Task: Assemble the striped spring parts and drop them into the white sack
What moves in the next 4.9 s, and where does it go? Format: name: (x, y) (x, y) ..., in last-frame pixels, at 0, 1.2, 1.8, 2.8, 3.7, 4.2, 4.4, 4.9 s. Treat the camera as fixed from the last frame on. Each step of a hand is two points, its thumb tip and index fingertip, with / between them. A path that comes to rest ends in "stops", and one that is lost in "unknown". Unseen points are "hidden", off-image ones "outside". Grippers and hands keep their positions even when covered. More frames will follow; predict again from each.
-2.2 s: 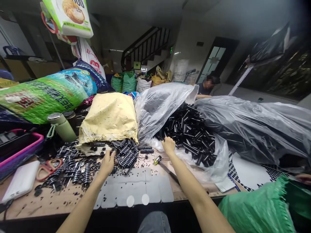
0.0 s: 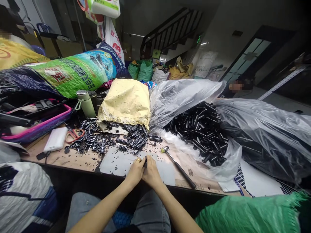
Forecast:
small hammer with yellow tip: (178, 167) (158, 163) (178, 158) (182, 167) stops
black plastic sleeve: (145, 162) (142, 157) hidden hidden hidden hidden hidden hidden
striped spring part: (144, 163) (140, 158) hidden hidden hidden hidden hidden hidden
black plastic sleeve: hidden hidden hidden (151, 160) (154, 165) (149, 163) (144, 161) (144, 164)
striped spring part: hidden hidden hidden hidden hidden (132, 147) (137, 157) (141, 164)
left hand: (142, 166)/(146, 157) (140, 161)/(144, 153) (8, 163)/outside (137, 150)/(139, 148) (130, 143)/(126, 141) (135, 138)/(138, 138) (141, 145)/(144, 146) (147, 150)/(147, 154)
right hand: (144, 169)/(148, 154) (161, 168)/(159, 173) (179, 161)/(180, 167) (146, 170)/(155, 149) (152, 173)/(158, 155) (145, 176)/(153, 151) (139, 176)/(148, 147) (140, 181)/(148, 150)

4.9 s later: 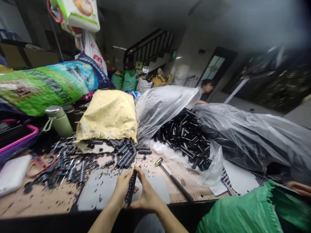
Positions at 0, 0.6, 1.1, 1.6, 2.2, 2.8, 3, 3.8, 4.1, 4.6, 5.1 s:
small hammer with yellow tip: (174, 180) (174, 180) (169, 175) (172, 185) (153, 195) (148, 186) (161, 181) (171, 186) (176, 188) stops
striped spring part: hidden hidden hidden hidden hidden hidden hidden hidden (99, 175) (128, 177) (132, 181)
left hand: (135, 169)/(136, 173) (135, 173)/(137, 177) (127, 189)/(136, 181) (128, 189)/(135, 181) (132, 191)/(136, 181) (124, 186)/(131, 178) (12, 218)/(24, 197) (89, 162)/(87, 157) (102, 163)/(103, 165) (140, 172)/(134, 173) (135, 181)/(136, 177)
right hand: (129, 211)/(137, 169) (131, 198)/(133, 172) (170, 175)/(171, 175) (171, 186)/(173, 187) (153, 195)/(154, 203) (150, 188)/(150, 197) (161, 181)/(163, 188) (156, 155)/(157, 154) (153, 139)/(155, 141) (138, 194)/(139, 176) (138, 169)/(133, 181)

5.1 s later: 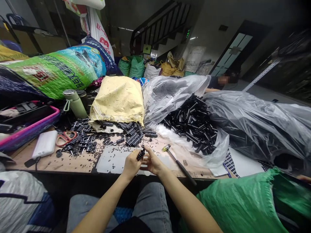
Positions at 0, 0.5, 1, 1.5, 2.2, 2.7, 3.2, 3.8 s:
small hammer with yellow tip: (180, 165) (180, 165) (180, 165) (180, 165) (180, 165) (174, 161) (161, 158) (149, 162)
black plastic sleeve: (144, 154) (153, 160) (152, 159) (139, 162) (142, 161) (141, 157) (141, 154) (132, 158)
striped spring part: (140, 155) (131, 160) (132, 158) (135, 162) (140, 161) (140, 157) (139, 155) (131, 158)
left hand: (143, 155)/(144, 153) (128, 163)/(127, 158) (130, 146)/(132, 146) (137, 147)/(140, 151) (143, 156)/(144, 152) (134, 160)/(142, 155) (133, 159)/(141, 152) (148, 167)/(144, 153)
right hand: (146, 146)/(141, 155) (147, 165)/(158, 151) (148, 168)/(156, 150) (137, 179)/(140, 146) (138, 171)/(143, 149) (176, 161)/(176, 165) (162, 162)/(161, 169) (151, 167)/(151, 172)

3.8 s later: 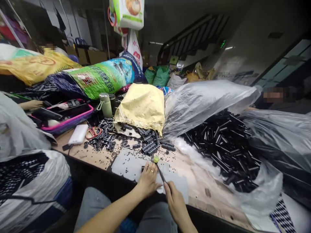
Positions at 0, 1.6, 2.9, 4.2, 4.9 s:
small hammer with yellow tip: (164, 181) (185, 180) (192, 192) (192, 192) (166, 184)
black plastic sleeve: hidden hidden (159, 170) (155, 175) (144, 175)
striped spring part: hidden hidden (148, 173) (154, 175) (142, 174)
left hand: (160, 184)/(158, 167) (131, 131)/(131, 129) (154, 163)/(155, 162) (149, 179)/(155, 171) (158, 189)/(158, 172)
right hand: (165, 186)/(164, 193) (185, 183)/(188, 177) (153, 182)/(163, 155) (156, 185)/(162, 167) (167, 191)/(164, 195)

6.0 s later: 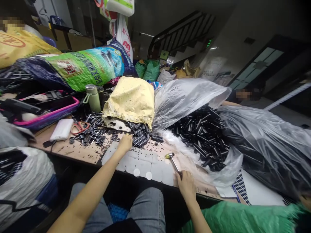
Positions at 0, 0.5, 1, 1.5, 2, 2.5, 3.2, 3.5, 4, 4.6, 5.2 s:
small hammer with yellow tip: (178, 172) (179, 177) (179, 177) (179, 177) (179, 177) (179, 177) (179, 177) (179, 177) (179, 177) (163, 174) (161, 170)
black plastic sleeve: hidden hidden hidden (180, 143) (147, 150) (148, 169) (146, 164) (145, 165) (149, 165) (147, 161) (146, 161)
striped spring part: hidden hidden (141, 149) (139, 155) (142, 148) (136, 158) (142, 166) (142, 166) (147, 165) (145, 162) (145, 161)
left hand: (130, 138)/(131, 137) (131, 148)/(131, 146) (140, 152)/(140, 149) (146, 150)/(143, 150) (151, 150)/(147, 151) (141, 146)/(143, 144) (148, 152)/(149, 155) (148, 153)/(149, 156) (145, 167)/(149, 159) (140, 164)/(148, 160) (142, 164)/(146, 158)
right hand: (177, 173)/(180, 175) (188, 145)/(190, 144) (186, 142)/(184, 142) (178, 144)/(176, 144) (145, 161)/(153, 144) (144, 183)/(150, 155) (141, 182)/(152, 150) (140, 179)/(150, 152) (147, 171)/(153, 157) (166, 173)/(164, 178) (163, 173)/(159, 177)

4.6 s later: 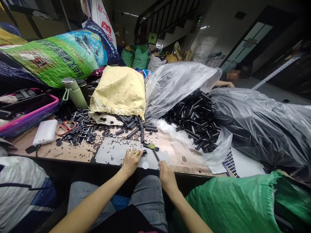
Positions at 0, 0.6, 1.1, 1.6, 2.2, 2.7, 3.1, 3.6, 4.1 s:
small hammer with yellow tip: (159, 162) (157, 160) (179, 153) (177, 157) (182, 161) stops
black plastic sleeve: (151, 147) (151, 147) (151, 147) (153, 144) (154, 151) (154, 157) (148, 154) (138, 155) (140, 153)
striped spring part: hidden hidden hidden hidden hidden (125, 132) (130, 147) (135, 155) (138, 155)
left hand: (137, 156)/(144, 151) (139, 156)/(142, 150) (9, 157)/outside (153, 147)/(153, 152) (149, 150)/(151, 145) (130, 133)/(128, 130) (130, 138)/(133, 138) (138, 142)/(141, 143) (142, 148)/(143, 145)
right hand: (162, 162)/(160, 166) (158, 162)/(156, 166) (178, 154)/(180, 158) (174, 158)/(175, 156) (162, 147)/(154, 150) (150, 163)/(160, 148) (144, 165)/(153, 143) (138, 168)/(139, 140) (137, 166)/(141, 143)

